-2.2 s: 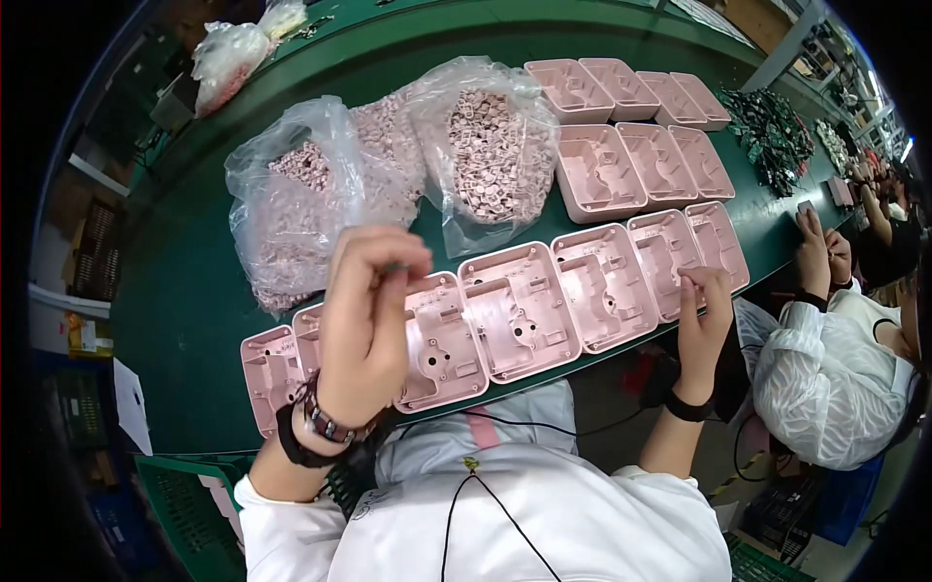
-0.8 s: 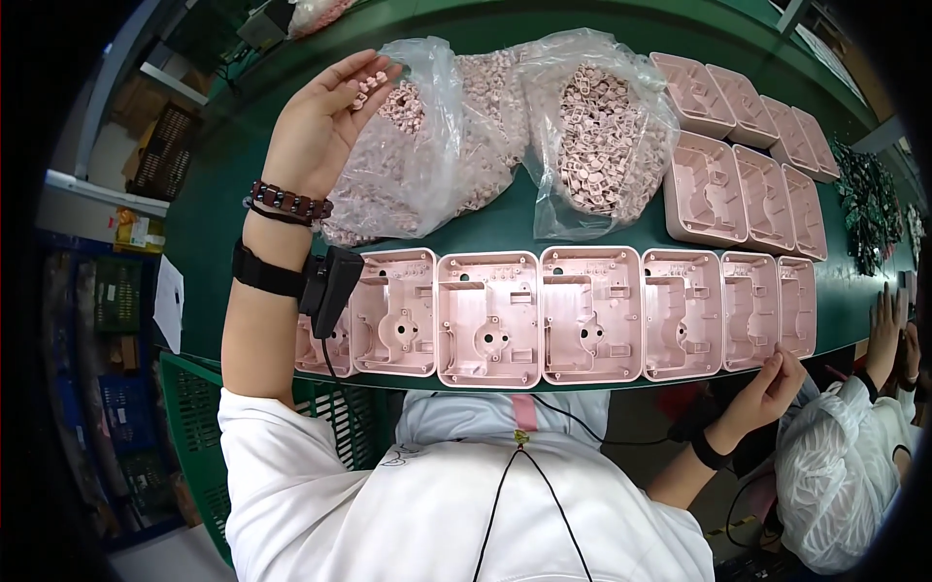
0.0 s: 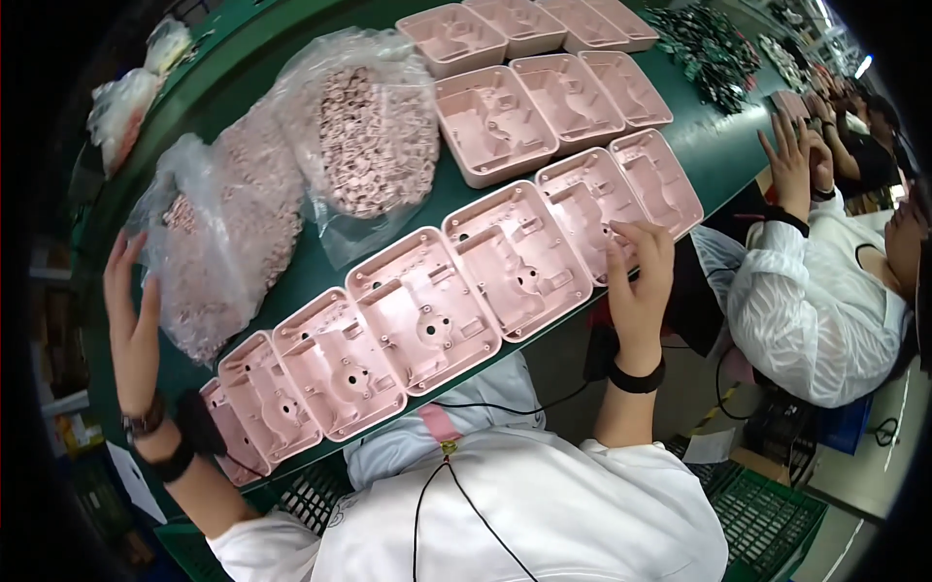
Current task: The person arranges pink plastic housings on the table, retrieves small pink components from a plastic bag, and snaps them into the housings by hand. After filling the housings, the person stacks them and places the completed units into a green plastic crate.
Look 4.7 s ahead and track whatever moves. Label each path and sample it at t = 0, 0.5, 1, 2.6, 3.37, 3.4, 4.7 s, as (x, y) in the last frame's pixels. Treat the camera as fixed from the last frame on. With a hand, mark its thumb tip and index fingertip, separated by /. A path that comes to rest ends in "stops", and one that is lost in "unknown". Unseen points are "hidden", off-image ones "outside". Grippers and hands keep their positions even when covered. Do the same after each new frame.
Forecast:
pink plastic housing: (230, 432) (223, 420) (217, 410) hidden (219, 426) stops
pink plastic housing: (269, 396) (268, 389) (264, 386) hidden (230, 417) stops
pink plastic housing: (339, 364) (349, 362) (348, 365) (258, 399) stops
pink plastic housing: (424, 310) (433, 307) (429, 312) (296, 365) stops
pink plastic housing: (517, 259) (537, 260) (525, 260) (354, 328) stops
pink plastic housing: (594, 211) (604, 212) (590, 210) (432, 282) stops
pink plastic housing: (657, 183) (650, 175) (639, 172) hidden (698, 158) (698, 158) (661, 171)
left hand: (139, 275)/(136, 236) (198, 458)/(193, 448) (204, 437)/(202, 422) (218, 239)/(265, 200) (462, 313)/(430, 276) (467, 308)/(439, 273) (473, 387)/(463, 440)
right hand: (620, 245)/(621, 232) (665, 203)/(666, 187) (657, 198)/(658, 174) (214, 233)/(209, 197) (461, 344)/(457, 307) (465, 335)/(461, 300) (702, 153)/(685, 146)

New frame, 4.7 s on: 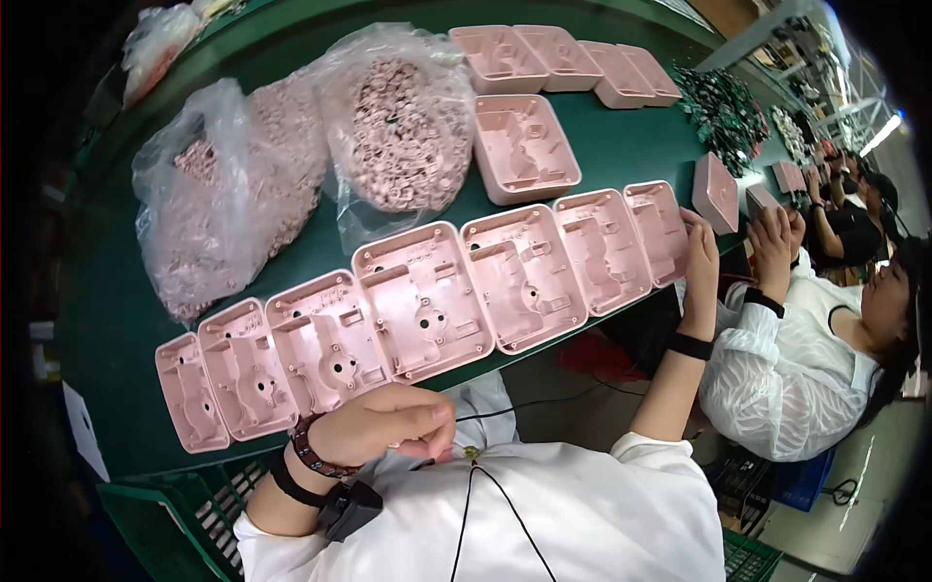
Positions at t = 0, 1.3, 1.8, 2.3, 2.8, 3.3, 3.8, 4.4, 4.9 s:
pink plastic housing: (658, 231) (495, 250) stops
small pink button component: hidden hidden hidden hidden hidden (411, 352) (390, 368) (385, 306) (384, 265)
left hand: (446, 398)/(424, 449) (491, 398)/(487, 378) (482, 352)/(488, 315) (474, 344)/(481, 303) (465, 339)/(430, 262) (432, 383)/(400, 344) (393, 387)/(384, 371) (421, 385)/(413, 355) (362, 353)/(363, 312)
right hand: (700, 221)/(685, 212) (495, 405)/(455, 350) (556, 261)/(575, 248) (496, 239)/(487, 235) (478, 287)/(447, 270) (424, 358)/(414, 338) (408, 356)/(392, 345) (421, 276)/(414, 270) (410, 260)/(386, 259)

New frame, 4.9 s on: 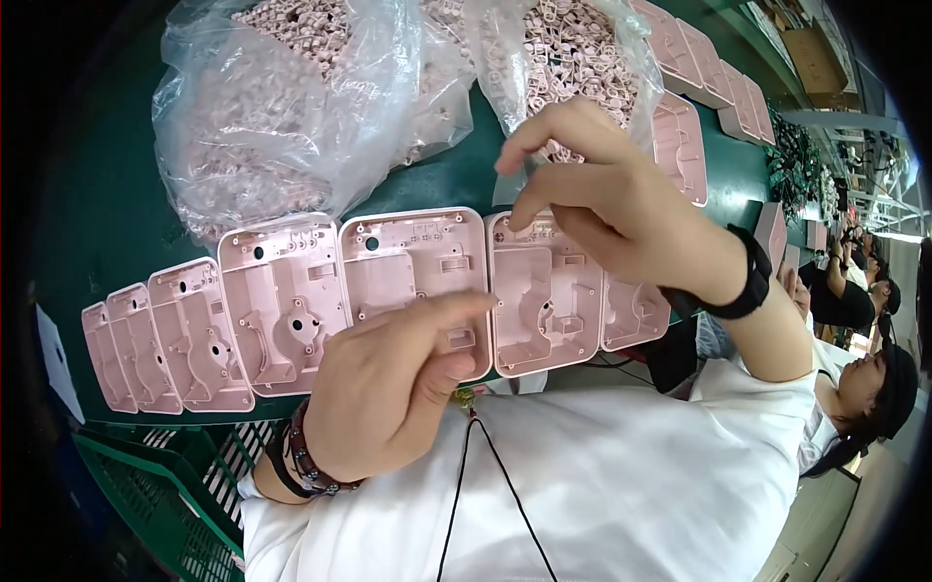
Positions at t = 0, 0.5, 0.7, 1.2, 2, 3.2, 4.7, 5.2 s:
handful of small pink components: hidden (304, 384) (280, 406) hidden hidden hidden hidden hidden
small pink button component: hidden hidden (315, 435) (361, 443) (386, 241) (377, 248) hidden hidden
left hand: (488, 374)/(475, 300) (198, 403)/(356, 238) (179, 446)/(318, 289) (384, 476)/(365, 441) (389, 376)/(389, 351) (394, 412)/(359, 339) (175, 433)/(272, 281) (262, 429)/(264, 362)
right hand: (548, 238)/(520, 228) (384, 402)/(363, 389) (358, 422)/(335, 411) (381, 453)/(366, 453) (419, 242)/(403, 236) (422, 243)/(369, 211) (320, 411)/(300, 409) (298, 404)/(253, 387)

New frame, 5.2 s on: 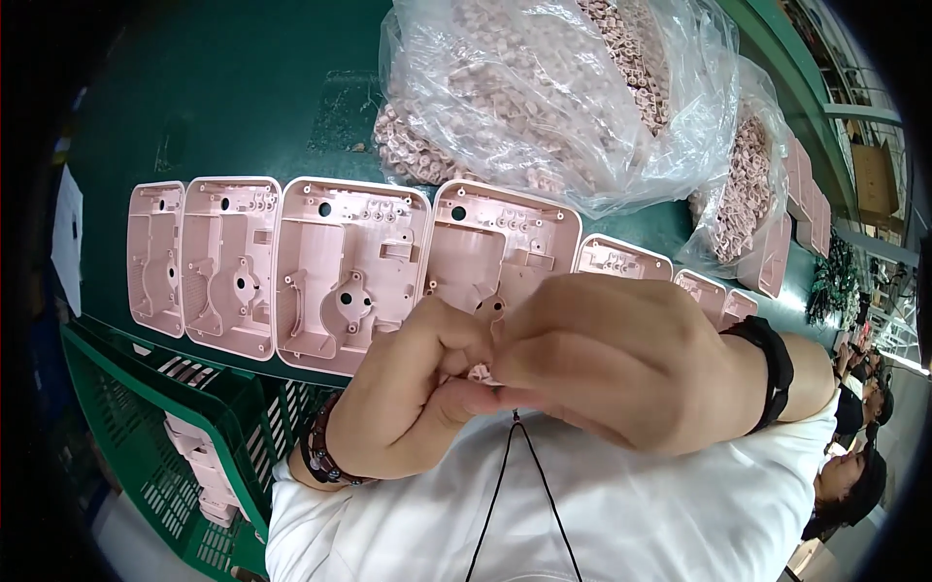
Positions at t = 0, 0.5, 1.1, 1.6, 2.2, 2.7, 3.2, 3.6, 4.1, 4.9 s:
pink plastic housing: (156, 259) (156, 259) (156, 259) (156, 259) (156, 259) (156, 259) (149, 253) (261, 302) (432, 292) (432, 292)
pink plastic housing: (230, 266) (230, 266) (230, 266) (230, 266) (230, 266) (230, 266) (206, 241) (349, 278) (567, 309) (567, 309)
pink plastic housing: (351, 274) (351, 274) (351, 274) (351, 274) (351, 274) (351, 274) (289, 234) (435, 250) (684, 328) (670, 318)
pink plastic housing: (498, 262) (498, 262) (498, 262) (491, 285) (659, 323) (725, 334) stops
pink plastic housing: (623, 262) (623, 262) (623, 262) (623, 262) (715, 344) (758, 332) stops
pink plastic housing: (700, 295) (700, 295) (700, 295) (700, 295) (766, 359) (776, 337) stops
pink plastic housing: (738, 307) (738, 307) (738, 307) (738, 307) (797, 366) (790, 338) stops
small pink button component: (481, 374) (479, 299) (477, 216) hidden hidden hidden hidden hidden hidden hidden
left hand: (494, 407)/(475, 330) (428, 299)/(392, 278) (418, 323)/(384, 294) (453, 339)/(431, 303) (653, 384)/(649, 354) (671, 285)/(646, 234) (116, 228)/(118, 215) (182, 243)/(152, 297) (425, 348)/(338, 323) (594, 477)/(579, 412)
right hand: (535, 385)/(516, 359) (497, 205)/(484, 196) (537, 259)/(501, 228) (757, 364)/(778, 348) (769, 366)/(769, 354) (799, 403)/(799, 389) (424, 405)/(417, 348) (518, 402)/(552, 336) (646, 391)/(700, 346) (569, 490)/(631, 468)

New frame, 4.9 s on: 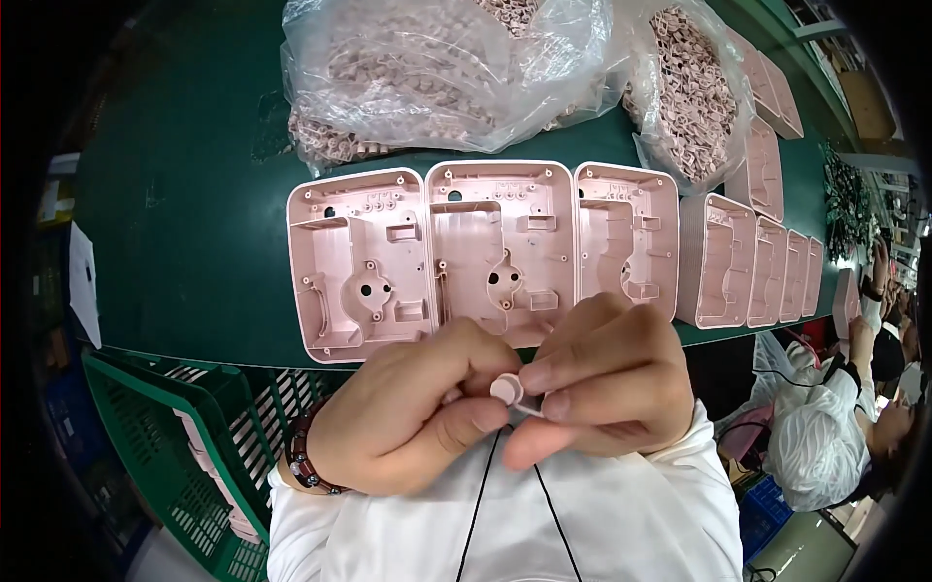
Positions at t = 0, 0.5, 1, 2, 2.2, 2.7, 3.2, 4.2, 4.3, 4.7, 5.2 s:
handful of small pink components: hidden hidden hidden (400, 338) (387, 350) hidden hidden hidden hidden hidden (289, 304)
small pink button component: (508, 390) (459, 439) (605, 187) hidden hidden hidden hidden hidden hidden hidden hidden
left hand: (514, 430)/(500, 354) (458, 458)/(440, 444) (171, 289)/(214, 309) (291, 323)/(468, 226) (286, 338)/(448, 230) (473, 377)/(446, 331) (456, 350)/(444, 271) (451, 357)/(453, 275) (451, 356)/(453, 275) (452, 356)/(451, 274) (189, 385)/(317, 194)
right hand: (495, 450)/(548, 413) (492, 454)/(491, 470) (639, 204)/(638, 186) (468, 347)/(452, 313) (467, 352)/(457, 328) (487, 371)/(471, 339) (509, 209)/(502, 186) (496, 189)/(458, 169) (496, 188)/(454, 166) (499, 190)/(442, 157) (413, 313)/(374, 275)

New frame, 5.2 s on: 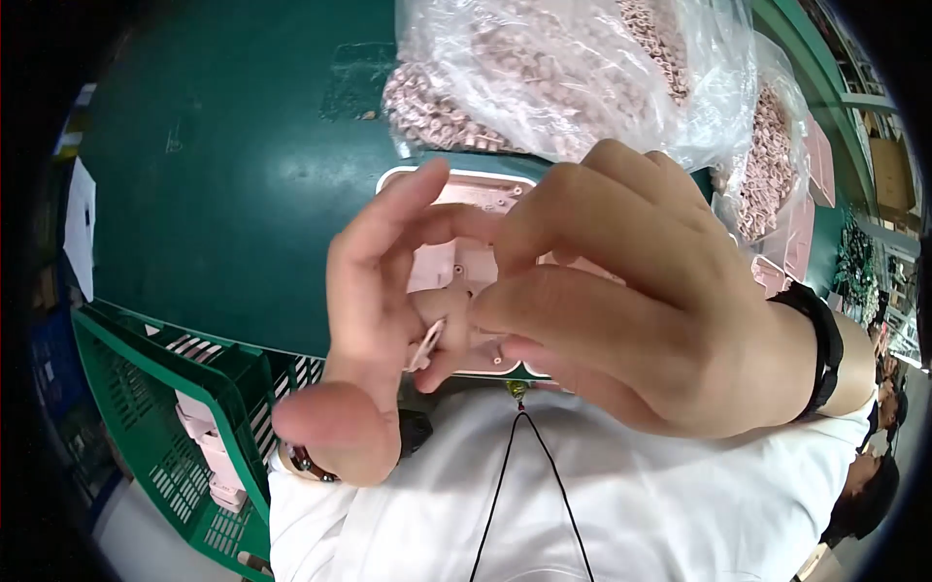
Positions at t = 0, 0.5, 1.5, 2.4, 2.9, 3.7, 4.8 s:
handful of small pink components: (425, 346) (404, 347) (332, 341) hidden hidden (648, 331) hidden
small pink button component: hidden hidden (380, 362) (406, 211) (405, 211) hidden hidden
left hand: (322, 482)/(422, 190) (280, 358)/(434, 195) (407, 382)/(383, 314) (397, 318)/(370, 260) (373, 328)/(360, 281) (652, 482)/(675, 405) (708, 386)/(716, 374)
right hand: (536, 354)/(521, 318) (450, 351)/(445, 307) (433, 375)/(399, 334) (444, 220)/(444, 212) (444, 219)/(435, 214) (631, 355)/(615, 292) (789, 227)/(791, 227)

